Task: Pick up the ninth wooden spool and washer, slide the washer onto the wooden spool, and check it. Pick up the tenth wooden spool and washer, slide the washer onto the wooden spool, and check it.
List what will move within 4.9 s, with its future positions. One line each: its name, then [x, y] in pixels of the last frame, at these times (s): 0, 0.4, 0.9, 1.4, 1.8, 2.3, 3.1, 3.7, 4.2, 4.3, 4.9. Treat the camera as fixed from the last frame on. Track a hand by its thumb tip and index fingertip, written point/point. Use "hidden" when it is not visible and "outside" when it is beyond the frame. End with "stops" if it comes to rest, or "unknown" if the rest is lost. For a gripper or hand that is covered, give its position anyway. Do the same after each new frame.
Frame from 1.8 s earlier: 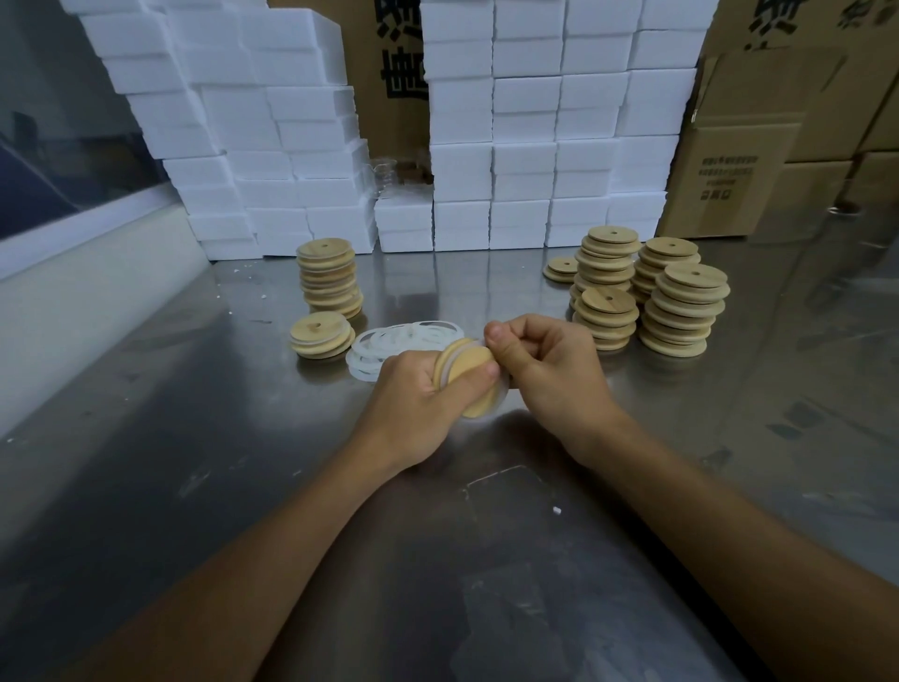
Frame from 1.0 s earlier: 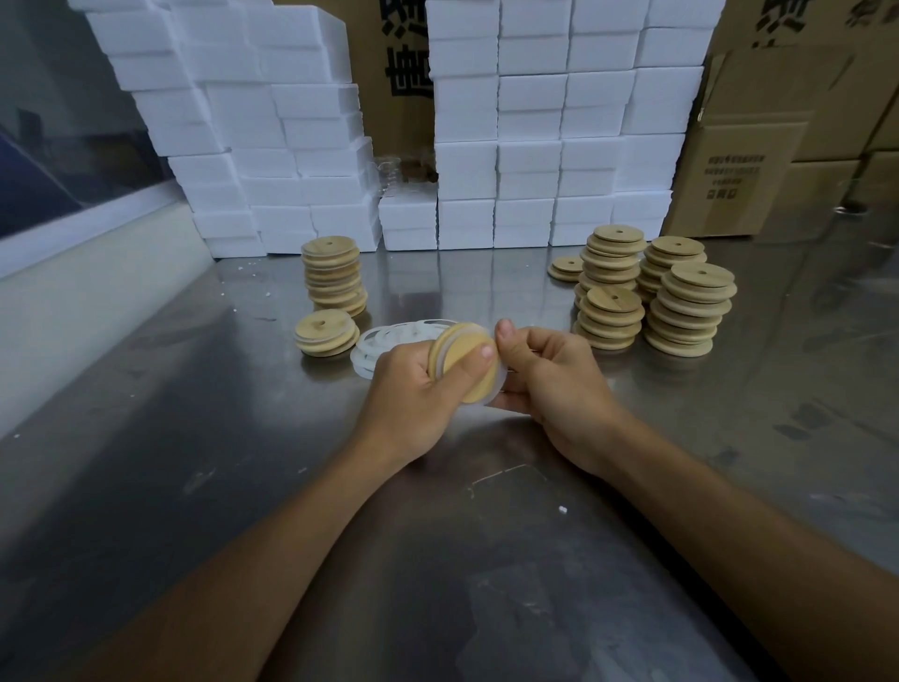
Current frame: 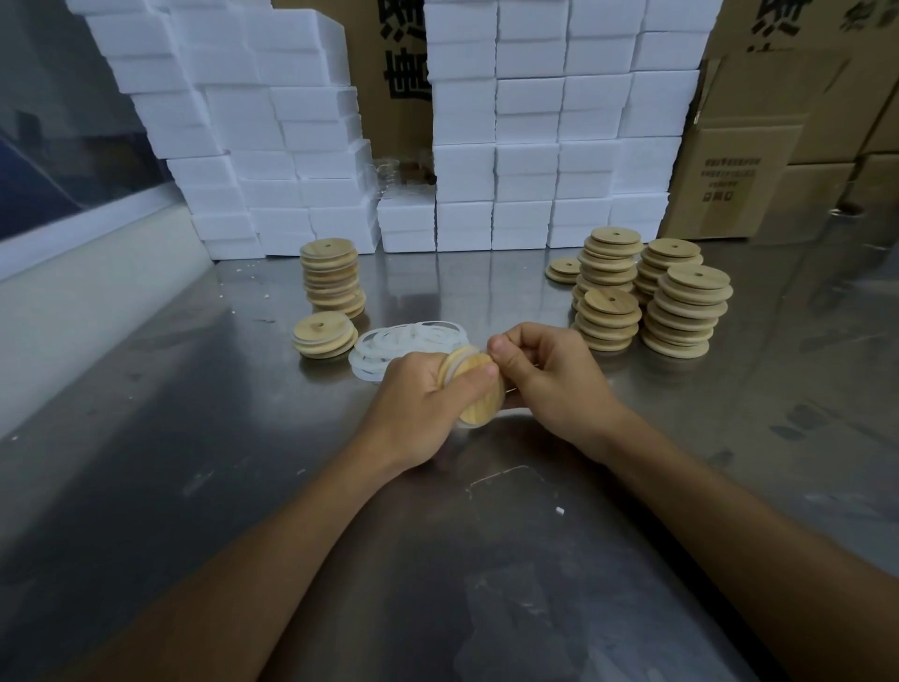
round wooden spool: [472, 384] [463, 366] [471, 381] [444, 347] [458, 344] [470, 344] [330, 306] [319, 320] stops
translucent white ring washer: [464, 374] [458, 363] [462, 371] [440, 349] [457, 341] [470, 336] [330, 309] [321, 324] hidden hidden hidden
round wooden spool: [610, 302] [610, 302] [610, 302] [610, 302] [610, 302] [610, 302] [610, 302] [610, 302] [610, 302] [607, 305] [542, 324]
left hand: [488, 359]/[481, 381] [473, 348]/[477, 376] [493, 368]/[485, 392] [455, 329]/[452, 366] [448, 325]/[435, 319] [448, 343]/[452, 359] [317, 328]/[326, 336] [304, 330]/[315, 338] [441, 374]/[442, 364] [445, 374]/[443, 368] [422, 353]/[427, 366]
right hand: [490, 341]/[486, 364] [490, 345]/[481, 363] [488, 337]/[490, 353] [469, 357]/[471, 365] [479, 346]/[487, 356] [490, 335]/[498, 336] [474, 348]/[482, 363] [486, 340]/[491, 354] [573, 341]/[592, 295] [589, 340]/[596, 305] [532, 332]/[531, 327]

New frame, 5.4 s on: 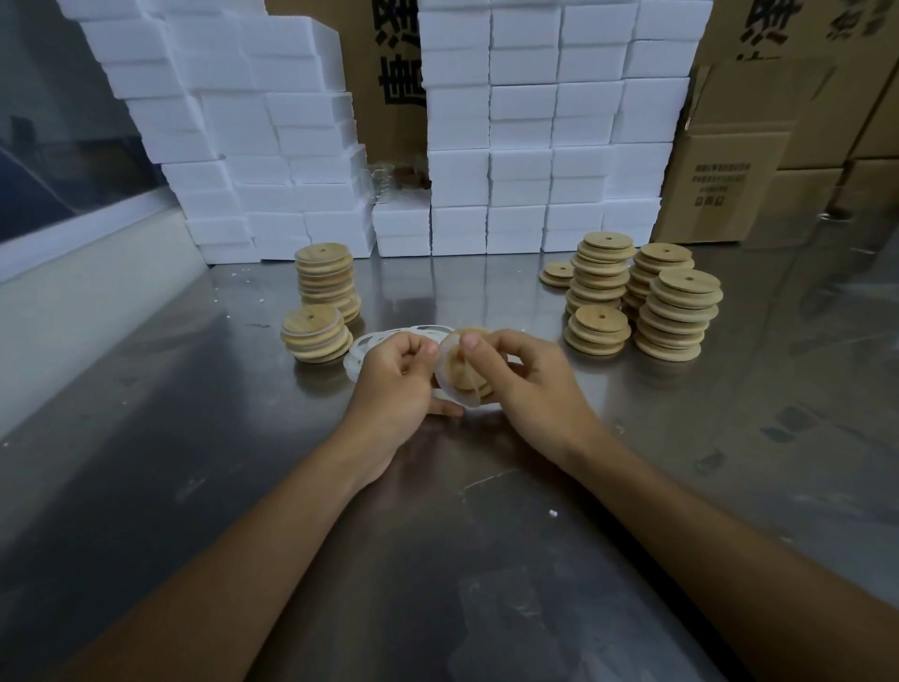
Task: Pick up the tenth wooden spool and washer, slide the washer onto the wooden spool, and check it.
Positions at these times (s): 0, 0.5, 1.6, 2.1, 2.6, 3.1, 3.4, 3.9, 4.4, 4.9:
round wooden spool: [472, 366] [468, 370] [465, 370] [462, 367] [460, 379] [457, 363] [459, 360] [467, 375] [462, 360] [469, 384]
left hand: [429, 342]/[448, 355] [455, 343]/[445, 350] [433, 349]/[438, 357] [429, 357]/[427, 366] [478, 367]/[453, 383] [451, 323]/[449, 364] [459, 329]/[451, 367] [493, 362]/[486, 387] [487, 349]/[479, 373] [495, 373]/[478, 404]
right hand: [466, 335]/[459, 365] [476, 343]/[478, 349] [486, 352]/[484, 353] [489, 364]/[494, 372] [485, 364]/[481, 365] [487, 340]/[482, 355] [489, 339]/[480, 353] [489, 331]/[484, 354] [492, 325]/[468, 353] [477, 346]/[480, 355]

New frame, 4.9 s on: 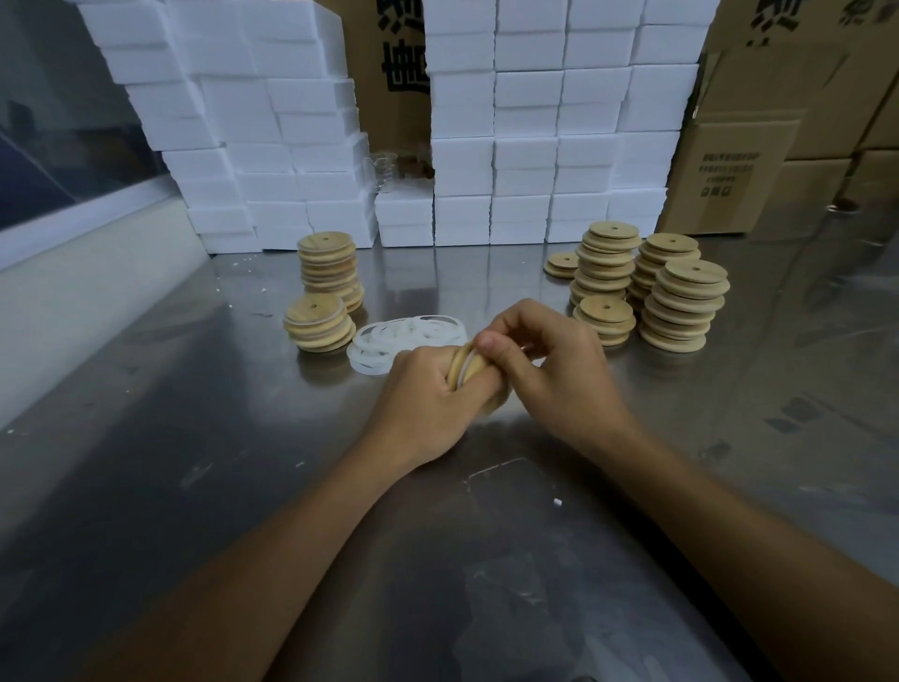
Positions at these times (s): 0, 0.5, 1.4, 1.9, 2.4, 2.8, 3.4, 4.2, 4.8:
round wooden spool: [476, 371] [474, 368] [473, 383] [476, 375] [461, 357] [473, 382] [462, 357] [478, 339] [380, 284]
translucent white ring washer: [469, 367] [474, 365] [462, 377] [471, 367] [458, 355] [463, 372] [456, 353] [476, 329] [380, 285]
left hand: [500, 362]/[483, 393] [496, 351]/[484, 365] [494, 380]/[481, 395] [499, 368]/[494, 384] [484, 342]/[478, 366] [498, 374]/[482, 399] [475, 340]/[483, 353] [453, 337]/[454, 350] [356, 307]/[367, 319]
right hand: [482, 334]/[485, 344] [498, 331]/[491, 340] [471, 344]/[475, 348] [493, 335]/[487, 350] [493, 337]/[488, 351] [490, 337]/[488, 346] [496, 334]/[487, 363] [493, 336]/[502, 326] [524, 321]/[527, 333]

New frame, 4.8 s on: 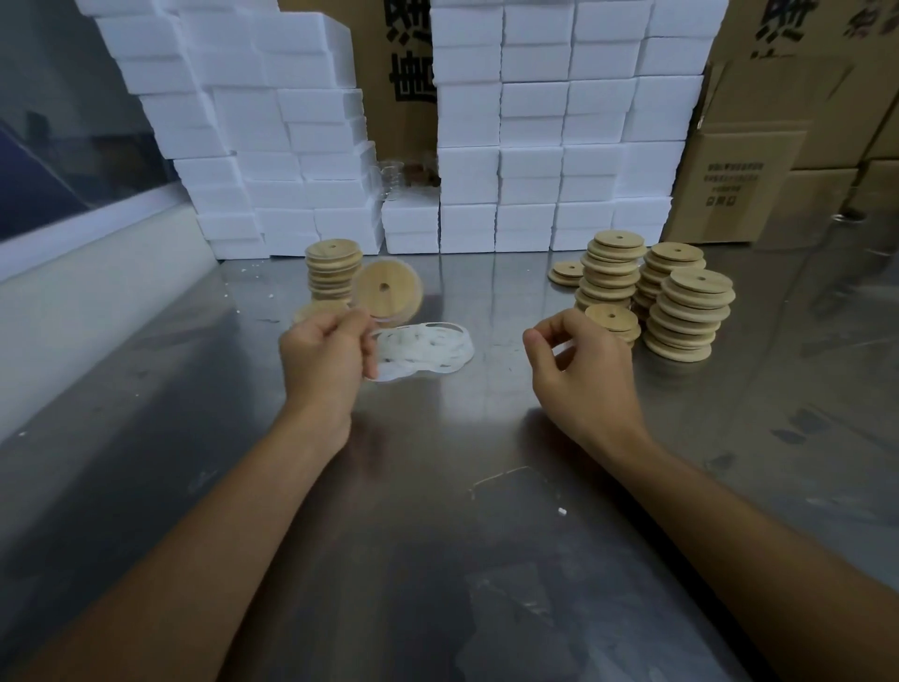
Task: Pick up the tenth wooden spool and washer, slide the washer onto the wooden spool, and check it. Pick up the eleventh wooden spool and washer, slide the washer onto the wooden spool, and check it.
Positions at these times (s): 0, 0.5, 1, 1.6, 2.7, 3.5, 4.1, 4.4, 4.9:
round wooden spool: [386, 293] [327, 302] stops
translucent white ring washer: [386, 293] [327, 305] hidden hidden hidden hidden hidden hidden hidden
round wooden spool: [612, 319] [612, 319] [612, 319] [595, 325] [633, 310] [492, 383] [507, 373] [499, 367] [491, 370]
translucent white ring washer: hidden hidden hidden hidden [461, 341] [484, 378] [490, 374] [483, 373] [478, 378]
left hand: [362, 314]/[374, 327] [311, 319]/[322, 333] [335, 319]/[345, 339] [421, 363]/[419, 336] [433, 335]/[445, 340] [458, 346]/[464, 351] [477, 347]/[477, 348] [455, 338]/[461, 342] [448, 349]/[453, 354]
right hand: [529, 330]/[532, 341] [556, 324]/[556, 327] [555, 339]/[580, 288] [557, 345]/[583, 302] [579, 331]/[607, 296] [493, 343]/[486, 341] [489, 346]/[481, 327] [494, 337]/[489, 338] [491, 348]/[492, 352]

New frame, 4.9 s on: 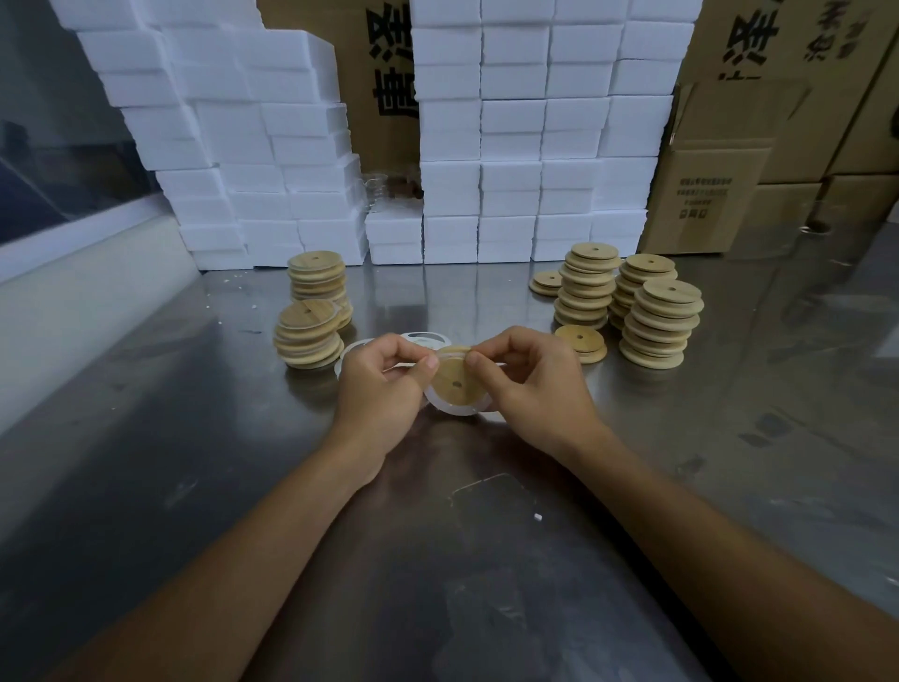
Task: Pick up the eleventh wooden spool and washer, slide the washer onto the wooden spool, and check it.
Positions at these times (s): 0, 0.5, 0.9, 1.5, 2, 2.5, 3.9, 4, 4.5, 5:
translucent white ring washer: [458, 387] [455, 390] [454, 387] [460, 369] [467, 392] [464, 382] [446, 375] [438, 369] [448, 369] [447, 378]
left hand: [429, 359]/[433, 363] [428, 375]/[426, 374] [452, 379]/[454, 362] [465, 377]/[448, 372] [485, 381]/[449, 408] [474, 371]/[464, 383] [467, 363]/[466, 389] [460, 354]/[461, 375] [484, 384]/[465, 374] [485, 393]/[465, 397]
right hand: [470, 357]/[471, 362] [482, 370]/[479, 368] [474, 362]/[465, 357] [488, 351]/[484, 353] [480, 355]/[477, 361] [487, 349]/[479, 363] [476, 343]/[469, 371] [473, 350]/[466, 373] [476, 341]/[481, 346] [476, 352]/[476, 357]

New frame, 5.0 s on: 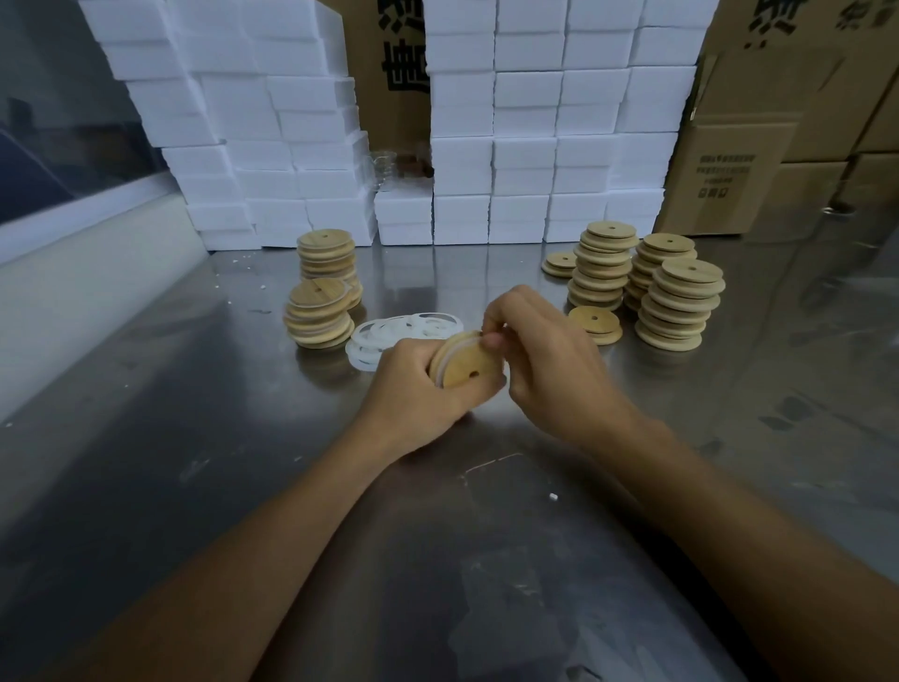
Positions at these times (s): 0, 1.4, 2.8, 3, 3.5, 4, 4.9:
round wooden spool: [468, 364] [468, 331] [476, 321] [474, 315] [472, 306] [474, 328] [310, 280]
translucent white ring washer: [461, 357] [467, 328] [476, 313] [474, 308] [472, 302] [474, 321] [312, 284]
left hand: [500, 373]/[478, 377] [457, 338]/[437, 331] [448, 318]/[447, 342] [447, 321]/[461, 346] [457, 342]/[462, 349] [444, 350]/[449, 365] [300, 296]/[304, 304]
right hand: [491, 330]/[490, 336] [488, 333]/[491, 330] [487, 329]/[499, 302] [491, 324]/[505, 305] [483, 336]/[486, 343] [500, 322]/[508, 326] [506, 323]/[508, 332]

